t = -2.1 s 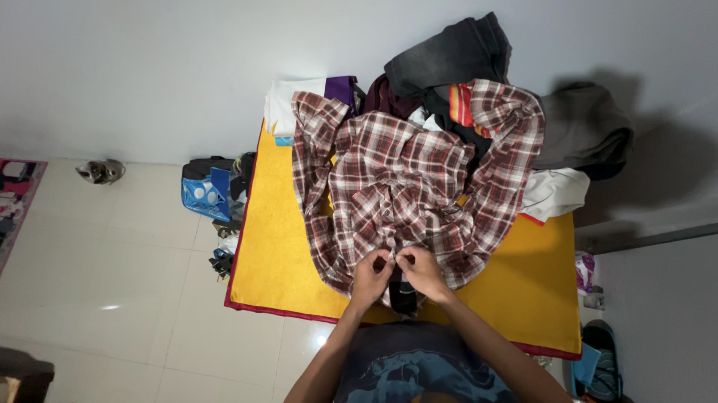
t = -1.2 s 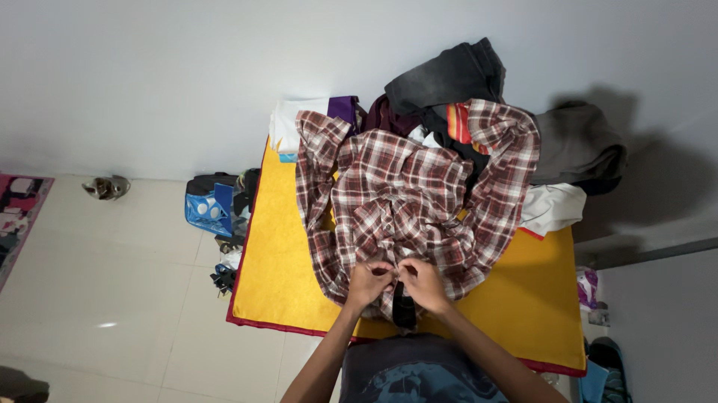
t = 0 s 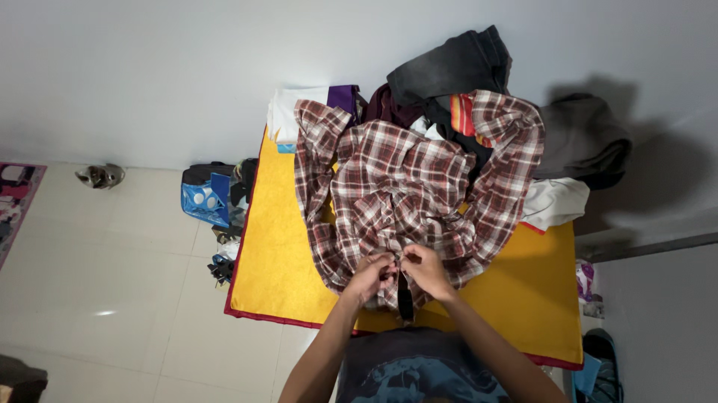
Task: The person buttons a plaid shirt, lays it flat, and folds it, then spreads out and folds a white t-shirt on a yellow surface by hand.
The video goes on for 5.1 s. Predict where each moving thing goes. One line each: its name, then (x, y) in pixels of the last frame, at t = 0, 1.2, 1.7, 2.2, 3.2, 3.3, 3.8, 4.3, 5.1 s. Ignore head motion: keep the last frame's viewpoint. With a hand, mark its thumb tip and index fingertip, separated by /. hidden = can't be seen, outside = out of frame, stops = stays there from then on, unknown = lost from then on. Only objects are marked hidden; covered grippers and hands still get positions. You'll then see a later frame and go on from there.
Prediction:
red and white plaid shirt: (404, 204) (411, 223) (446, 242) (478, 223) (405, 228) (405, 232) (407, 239) (413, 253) (423, 221)
left hand: (390, 258)/(394, 256) (327, 271)/(319, 273) (244, 259)/(254, 234) (291, 269)/(311, 248) (280, 265)/(280, 270) (274, 272)/(272, 277) (288, 342)/(287, 336) (263, 345)/(268, 323) (330, 238)/(312, 216)
right hand: (403, 261)/(401, 254) (497, 275)/(507, 278) (678, 138)/(669, 127) unknown

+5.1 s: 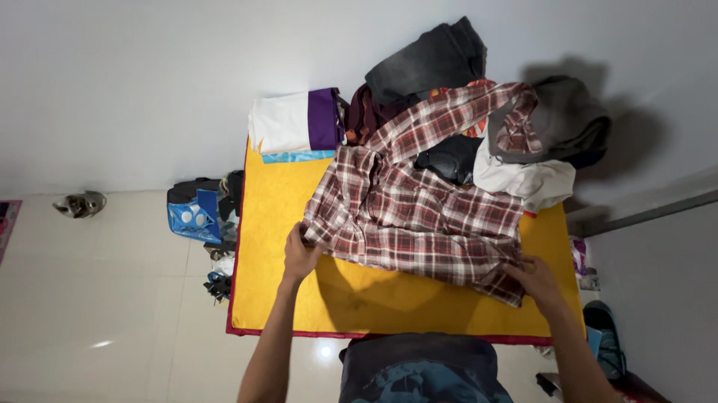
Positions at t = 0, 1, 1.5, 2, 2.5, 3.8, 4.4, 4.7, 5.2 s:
red and white plaid shirt: (413, 218) (409, 247) (411, 261) (410, 260) (399, 251) (409, 247) (407, 243) stops
left hand: (321, 245)/(301, 224) (292, 274)/(284, 277) (319, 222)/(309, 207) (304, 222)/(296, 209) (351, 293)/(346, 265) (294, 288)/(290, 284) (299, 292)/(289, 289) (319, 290)/(330, 277) (371, 276)/(367, 253)
right hand: (508, 265)/(516, 259) (505, 306)/(509, 305) (493, 228)/(509, 224) (515, 221)/(524, 220) (492, 277)/(494, 273) (313, 264)/(317, 252) (454, 267)/(447, 242) (478, 282)/(479, 268) (441, 266)/(439, 243)

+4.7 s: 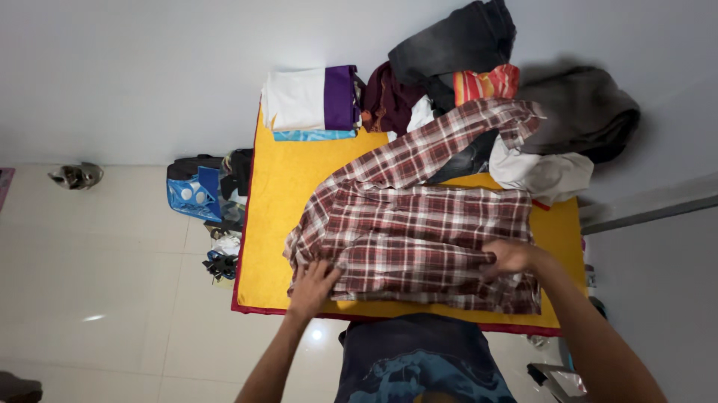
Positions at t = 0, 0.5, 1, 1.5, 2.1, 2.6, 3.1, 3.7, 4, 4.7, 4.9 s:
red and white plaid shirt: (413, 237) (411, 237) (420, 252) (413, 253) (411, 258) (413, 256) (416, 262) (412, 273) (404, 274) (414, 273) (414, 271)
left hand: (325, 281)/(337, 268) (379, 269)/(376, 246) (351, 268)/(344, 241) (383, 237)/(379, 213) (362, 234)/(359, 210) (390, 182)/(383, 151) (403, 164)/(402, 155) (309, 249)/(314, 243) (294, 319)/(304, 306) (309, 238)/(301, 239) (308, 240)/(302, 238)
right hand: (487, 279)/(487, 266) (451, 262)/(450, 239) (495, 265)/(502, 242) (461, 232)/(462, 211) (488, 228)/(493, 203) (504, 225)/(505, 204) (492, 226)/(494, 207) (509, 271)/(509, 260) (503, 290)/(496, 269) (373, 307)/(370, 303) (412, 289)/(411, 287)

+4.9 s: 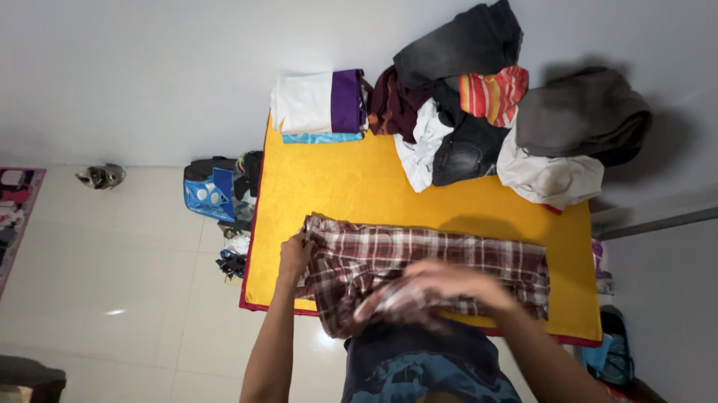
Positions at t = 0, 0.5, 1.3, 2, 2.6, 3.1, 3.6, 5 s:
red and white plaid shirt: (417, 273) (412, 269) (415, 269) (413, 268) (413, 269) (386, 268) (372, 265) (377, 269)
left hand: (312, 243)/(306, 241) (347, 288)/(345, 270) (360, 248)/(356, 235) (329, 262)/(325, 238) (460, 296)/(475, 272) (449, 247)/(450, 247) (428, 250)/(418, 246) (434, 289)/(435, 260)
right hand: (415, 292)/(414, 291) (488, 272)/(488, 257) (490, 250)/(493, 243) (512, 267)/(519, 243) (520, 272)/(526, 277) (448, 270)/(451, 263) (445, 272)/(447, 253) (447, 264)/(463, 242)

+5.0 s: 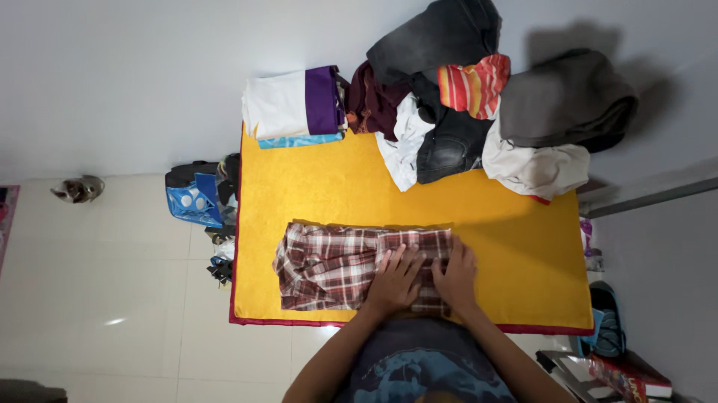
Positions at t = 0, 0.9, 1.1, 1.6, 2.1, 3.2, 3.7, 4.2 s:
red and white plaid shirt: (366, 269) (377, 261) (373, 261) (359, 258) (361, 256) (362, 253) (367, 242) (370, 248)
left hand: (423, 285)/(423, 255) (411, 252)/(414, 243) (381, 257)/(385, 252) (337, 246)/(336, 235) (361, 264)/(351, 236) (350, 273)/(342, 251) (345, 241)/(347, 233) (328, 243)/(335, 246)
right hand: (436, 259)/(450, 236) (415, 249)/(420, 245) (383, 261)/(375, 254) (361, 267)/(355, 240) (361, 271)/(360, 240) (385, 238)/(384, 228) (351, 295)/(343, 283) (404, 228)/(405, 224)

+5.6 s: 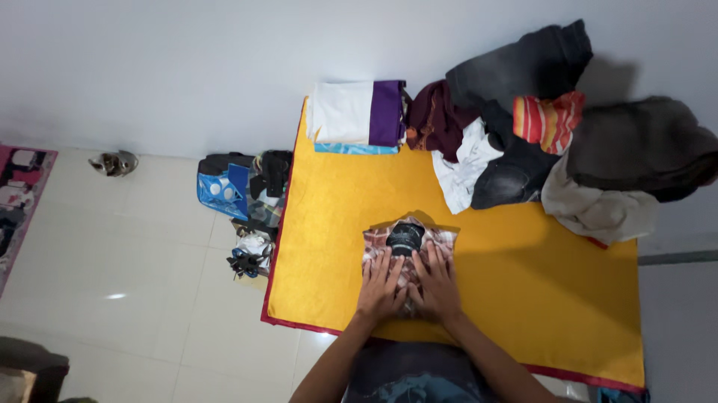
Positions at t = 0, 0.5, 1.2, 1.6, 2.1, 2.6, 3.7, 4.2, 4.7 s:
red and white plaid shirt: (408, 266) (411, 267) (413, 265) (414, 265) (413, 257) (415, 259) (352, 107) (369, 117) (359, 111)
left hand: (405, 284)/(399, 254) (378, 235)/(372, 220) (372, 228)/(374, 220) (374, 232)/(370, 228) (406, 273)/(402, 246) (395, 272)/(383, 244) (349, 136)/(352, 132) (370, 141)/(367, 142) (398, 222)/(402, 216)
right hand: (408, 282)/(414, 250) (445, 233)/(447, 220) (454, 224)/(457, 219) (456, 231)/(453, 231) (413, 268)/(416, 243) (436, 265)/(434, 240) (388, 97)/(388, 70) (376, 127)/(378, 95) (445, 107)/(442, 65)

